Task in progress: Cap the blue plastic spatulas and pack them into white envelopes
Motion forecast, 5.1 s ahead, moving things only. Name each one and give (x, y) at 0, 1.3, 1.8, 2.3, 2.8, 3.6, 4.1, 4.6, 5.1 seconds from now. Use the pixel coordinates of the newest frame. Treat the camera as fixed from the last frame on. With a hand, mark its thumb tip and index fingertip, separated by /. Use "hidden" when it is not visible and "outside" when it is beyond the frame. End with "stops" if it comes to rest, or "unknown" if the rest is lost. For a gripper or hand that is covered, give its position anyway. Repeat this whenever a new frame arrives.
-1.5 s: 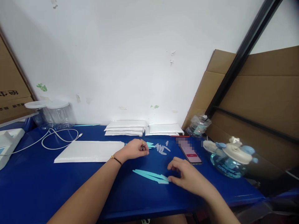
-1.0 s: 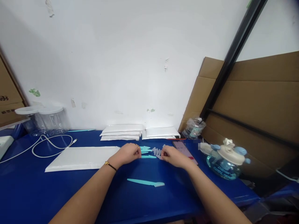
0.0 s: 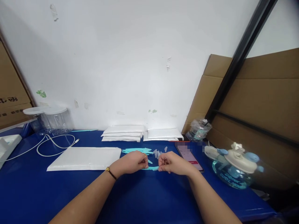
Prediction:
blue plastic spatula: (147, 169) (145, 150) (145, 152) (144, 168) (144, 176) stops
blue plastic spatula: (149, 161) (149, 161) (149, 161) (149, 161) (149, 161) (147, 158) (150, 164) (144, 172) (144, 172)
translucent spatula cap: hidden (161, 148) (159, 148) (156, 163) (158, 176) stops
translucent spatula cap: hidden hidden hidden hidden hidden (160, 159) (158, 165) (157, 172) (157, 172)
left hand: (146, 166)/(145, 168) (147, 150)/(145, 154) (148, 152)/(146, 154) (149, 164)/(148, 165) (143, 157)/(143, 157) (145, 156)/(145, 158) (149, 163)/(148, 164) (138, 153)/(139, 152) (141, 149)/(141, 150)
right hand: (160, 171)/(162, 170) (166, 147)/(164, 147) (164, 150)/(162, 147) (159, 168)/(158, 164) (164, 161)/(164, 162) (163, 160)/(163, 161) (161, 165)/(161, 166) (164, 158)/(160, 155) (162, 152)/(160, 150)

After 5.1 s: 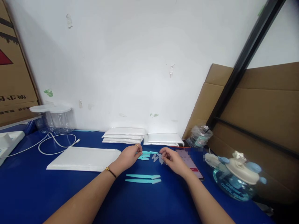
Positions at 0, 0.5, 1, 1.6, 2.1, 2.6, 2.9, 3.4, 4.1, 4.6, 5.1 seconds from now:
blue plastic spatula: (144, 152) (146, 152) (146, 154) (147, 153) (147, 155) (144, 172) stops
translucent spatula cap: (160, 154) (162, 150) (158, 154) (159, 153) (157, 154) (156, 172) stops
translucent spatula cap: hidden hidden hidden hidden hidden hidden (166, 162) (162, 153) stops
left hand: (141, 153)/(141, 153) (144, 153)/(143, 153) (145, 155)/(143, 155) (145, 155)/(143, 155) (146, 156)/(144, 156) (143, 169)/(141, 168) (138, 160)/(139, 157) (141, 151)/(141, 155) (147, 153)/(144, 161) stops
right hand: (161, 157)/(160, 154) (166, 148)/(166, 150) (160, 153)/(159, 153) (163, 151)/(161, 151) (161, 154)/(159, 154) (171, 159)/(166, 157) (170, 164)/(169, 163) (164, 155)/(164, 155) (163, 153)/(161, 149) (164, 152)/(161, 150) (163, 154)/(159, 152)

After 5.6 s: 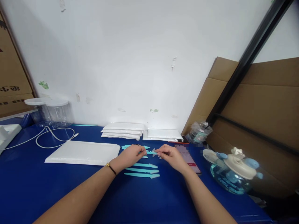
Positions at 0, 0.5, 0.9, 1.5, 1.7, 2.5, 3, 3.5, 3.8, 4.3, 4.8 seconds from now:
blue plastic spatula: (146, 152) (143, 163) stops
blue plastic spatula: hidden hidden hidden (142, 147) (143, 148) (144, 160) stops
blue plastic spatula: hidden hidden hidden hidden hidden hidden hidden hidden (143, 148) (144, 159) (147, 159)
translucent spatula cap: (155, 152) (157, 163) (157, 163) (157, 163) (157, 163) hidden hidden hidden hidden hidden hidden
translucent spatula cap: hidden hidden (161, 159) (162, 153) (161, 152) (155, 161) (157, 163) (157, 163) (157, 163) hidden hidden
translucent spatula cap: hidden hidden hidden hidden hidden hidden (158, 155) (161, 151) (157, 147) (155, 159) (157, 162)
left hand: (146, 152)/(145, 158) (136, 154)/(138, 152) (137, 151)/(136, 154) (142, 147)/(140, 151) (142, 147)/(141, 150) (145, 157)/(145, 160) (137, 151)/(137, 151) (139, 146)/(138, 149) (142, 146)/(141, 150) (145, 155)/(142, 159) (137, 149)/(135, 150)
right hand: (159, 153)/(155, 152) (164, 154)/(161, 154) (164, 159)/(164, 159) (163, 153)/(161, 152) (162, 152)/(160, 151) (156, 160)/(154, 161) (161, 156)/(160, 155) (160, 151)/(161, 150) (161, 146)/(161, 147) (156, 153)/(155, 153) (158, 155)/(157, 157)

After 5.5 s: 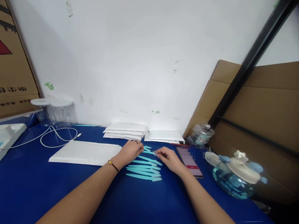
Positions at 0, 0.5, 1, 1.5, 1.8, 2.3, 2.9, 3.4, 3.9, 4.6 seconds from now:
translucent spatula cap: (154, 152) (154, 152) (154, 156) (155, 157) (155, 156) (153, 156) (155, 155) (153, 158) stops
left hand: (144, 150)/(142, 152) (139, 149)/(140, 147) (139, 152)/(138, 154) (142, 154)/(140, 155) (141, 154)/(140, 155) (142, 153)/(140, 155) (142, 155)/(140, 156) (144, 155)/(144, 157) (139, 146)/(140, 142) (141, 148)/(140, 149)
right hand: (158, 155)/(155, 154) (159, 153)/(155, 151) (158, 158)/(157, 159) (158, 158)/(158, 158) (157, 159)/(158, 159) (155, 158)/(157, 159) (158, 158)/(158, 158) (155, 157)/(155, 158) (169, 152)/(165, 151) (161, 151)/(162, 149)

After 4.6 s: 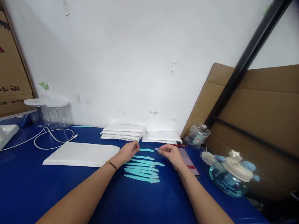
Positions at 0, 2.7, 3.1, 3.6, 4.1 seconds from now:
bunch of blue plastic spatulas: hidden (138, 164) (162, 132) (155, 141) (161, 142)
right hand: (159, 152)/(159, 150) (148, 173)/(144, 165) (165, 139)/(162, 134) (149, 141)/(146, 141) (153, 142)/(152, 143)

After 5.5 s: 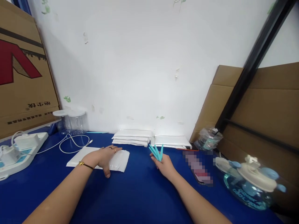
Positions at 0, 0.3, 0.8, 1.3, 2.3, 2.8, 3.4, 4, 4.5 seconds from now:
white padded envelope: (98, 159) (104, 159) (136, 144) (137, 146) (137, 145) (138, 149) (140, 152) (141, 159) (167, 130)
bunch of blue plastic spatulas: (158, 155) (156, 155) (163, 128) (153, 125) (145, 122) (143, 128) hidden hidden hidden
left hand: (107, 176)/(122, 148) (119, 165)/(128, 148) (139, 143)/(146, 130) (142, 141)/(147, 130) (136, 141)/(146, 131) (143, 150)/(150, 138) (143, 151)/(151, 136) (145, 144)/(149, 145) (152, 149)/(158, 157)
right hand: (153, 157)/(151, 156) (158, 157)/(156, 157) (170, 129)/(168, 129) (163, 118)/(164, 122) (147, 115)/(154, 119) (145, 123)/(151, 126) (149, 126)/(145, 125) (155, 137)/(149, 122) (181, 127)/(179, 127)

